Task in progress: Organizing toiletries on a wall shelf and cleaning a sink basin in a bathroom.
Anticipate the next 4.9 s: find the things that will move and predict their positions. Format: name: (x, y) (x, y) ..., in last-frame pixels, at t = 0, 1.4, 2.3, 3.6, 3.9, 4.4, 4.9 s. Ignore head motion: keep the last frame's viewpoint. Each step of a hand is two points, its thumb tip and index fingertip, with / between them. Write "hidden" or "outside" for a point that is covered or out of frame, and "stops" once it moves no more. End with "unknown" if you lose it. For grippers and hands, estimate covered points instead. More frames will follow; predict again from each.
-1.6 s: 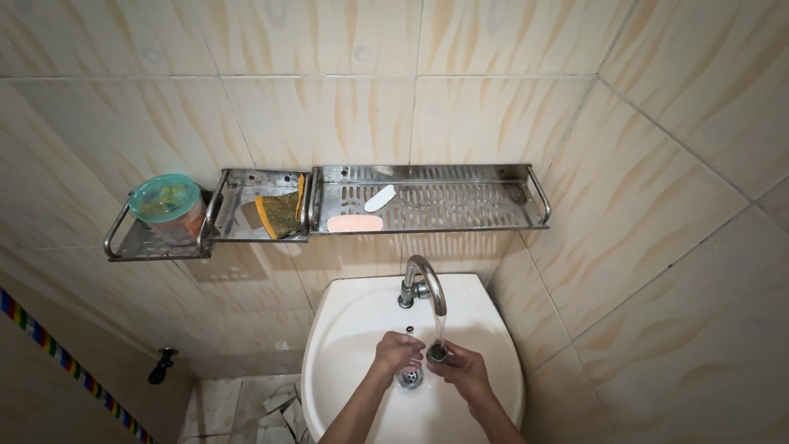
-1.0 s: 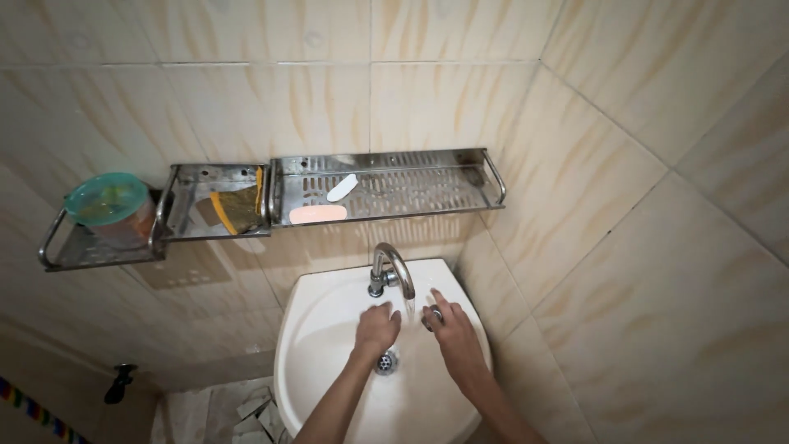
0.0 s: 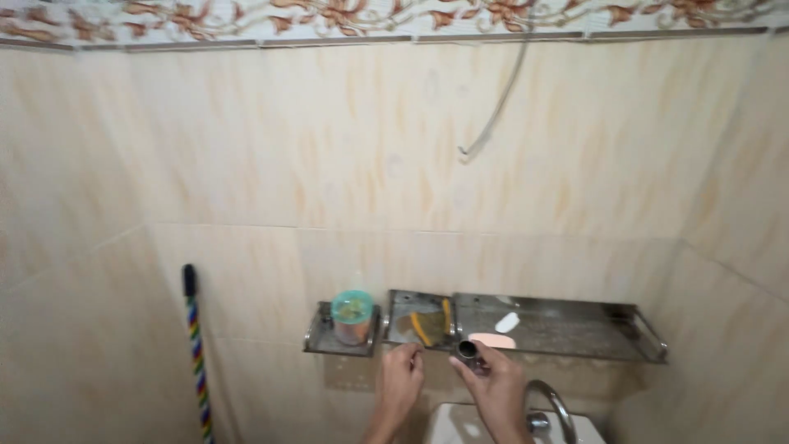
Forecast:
small dark metal cylinder: (469, 353) (330, 321) (317, 320) stops
left hand: (419, 354)/(420, 352) (334, 333)/(333, 310) (516, 423)/(514, 422) (540, 429)/(547, 433) (520, 419)/(546, 421) (501, 428)/(528, 433) (502, 286)/(526, 291)
right hand: (455, 362)/(471, 345) (389, 324)/(395, 317) (553, 439)/(541, 433) (557, 430)/(539, 429) (578, 438)/(557, 428) outside/(539, 440) (558, 295)/(537, 289)

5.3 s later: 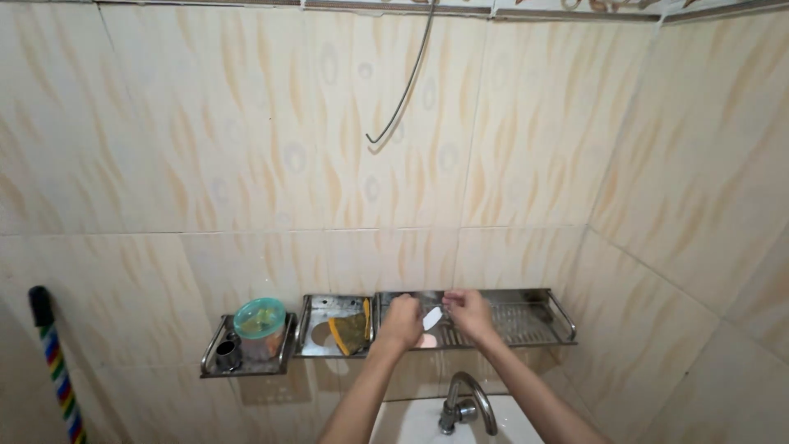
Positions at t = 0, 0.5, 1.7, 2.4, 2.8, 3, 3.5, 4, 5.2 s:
pink soap bar: (427, 340) (420, 338) (468, 315) (540, 323) stops
white soap sliver: (432, 318) (430, 326) (506, 306) (520, 296) stops
left hand: (418, 313)/(418, 313) (417, 346)/(412, 329) (472, 321)/(469, 316) (498, 329)/(498, 317) outside (497, 442)/(500, 439) (495, 434)/(505, 434) (499, 417)/(499, 422) (488, 389)/(497, 400)
right hand: (450, 298)/(444, 295) (436, 331)/(429, 320) (516, 315)/(509, 306) (550, 348)/(539, 329) outside (495, 439)/(482, 443) (494, 426)/(482, 432) (482, 426)/(473, 430) (494, 434)/(488, 429)

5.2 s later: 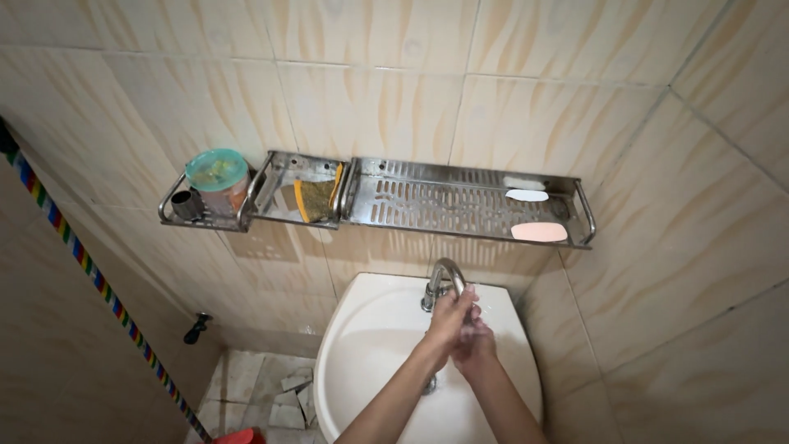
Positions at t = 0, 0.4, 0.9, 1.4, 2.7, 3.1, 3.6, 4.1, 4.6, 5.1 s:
yellow-edged scouring pad: (317, 197) (317, 197) (317, 197) (317, 197) (317, 197) (317, 197) (317, 197) (317, 197) (317, 197) (286, 213)
left hand: (466, 289)/(475, 300) (414, 320)/(425, 336) (442, 354)/(443, 353) (446, 321)/(441, 322) (368, 306)/(381, 318) (384, 319)/(400, 325) (437, 318)/(447, 313) (335, 333)/(346, 333) (345, 298)/(351, 305) (285, 232)/(282, 234)
right hand: (473, 326)/(468, 322) (432, 312)/(419, 315) (398, 331)/(393, 330) (446, 323)/(428, 317) (418, 320)/(412, 317) (431, 323)/(415, 324) (443, 317)/(428, 324) (400, 335)/(393, 340) (402, 296)/(384, 296) (365, 246)/(358, 241)

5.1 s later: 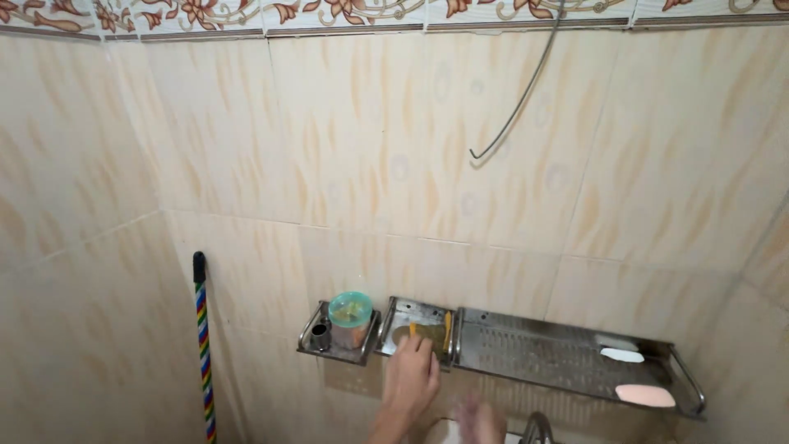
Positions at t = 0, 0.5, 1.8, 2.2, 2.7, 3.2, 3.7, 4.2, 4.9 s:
yellow-edged scouring pad: (430, 337) (424, 325) outside outside outside outside outside (534, 383) (538, 358)
left hand: (433, 353)/(428, 355) (420, 339)/(426, 327) outside outside outside outside outside/(500, 442) (510, 373)/(497, 337) outside/(486, 429)
right hand: (475, 375)/(465, 369) (466, 443)/(457, 435) outside outside outside outside outside/(605, 443) (536, 351)/(536, 334) outside

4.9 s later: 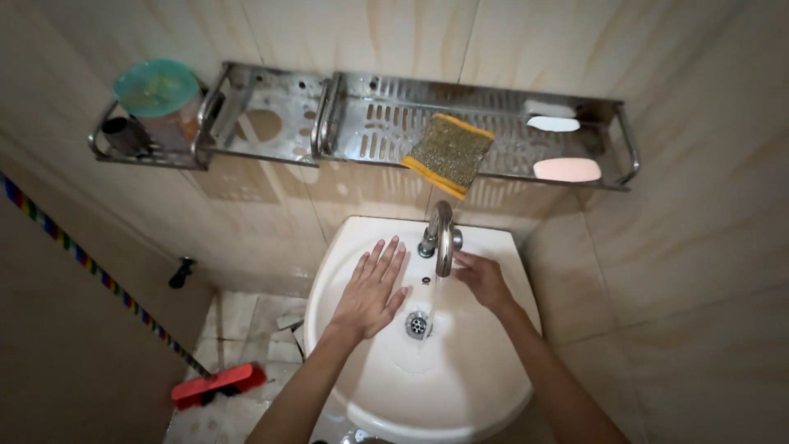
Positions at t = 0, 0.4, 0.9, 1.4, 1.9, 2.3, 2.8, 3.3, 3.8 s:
chrome tap knob: (456, 238) (469, 245) (462, 252) (480, 244) (469, 242) stops
left hand: (404, 288)/(399, 245) (403, 282)/(408, 245) (410, 283)/(413, 249) (408, 290)/(411, 255) (281, 353)/(273, 317) outside outside outside outside
right hand: (456, 271)/(453, 248) (464, 256)/(461, 236) (457, 238)/(459, 252) (469, 254)/(462, 240) (388, 337)/(393, 322) outside outside outside outside

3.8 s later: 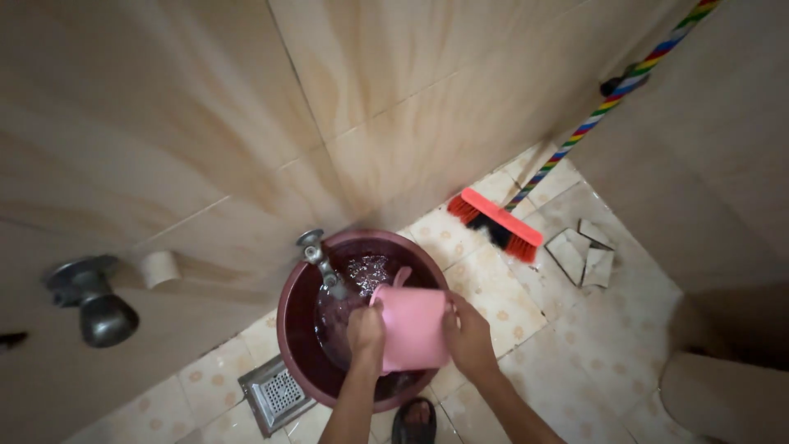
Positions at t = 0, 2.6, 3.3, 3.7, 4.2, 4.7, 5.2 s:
pink plastic mug: (409, 328) outside outside outside outside stops
left hand: (376, 298)/(377, 311) outside outside unknown

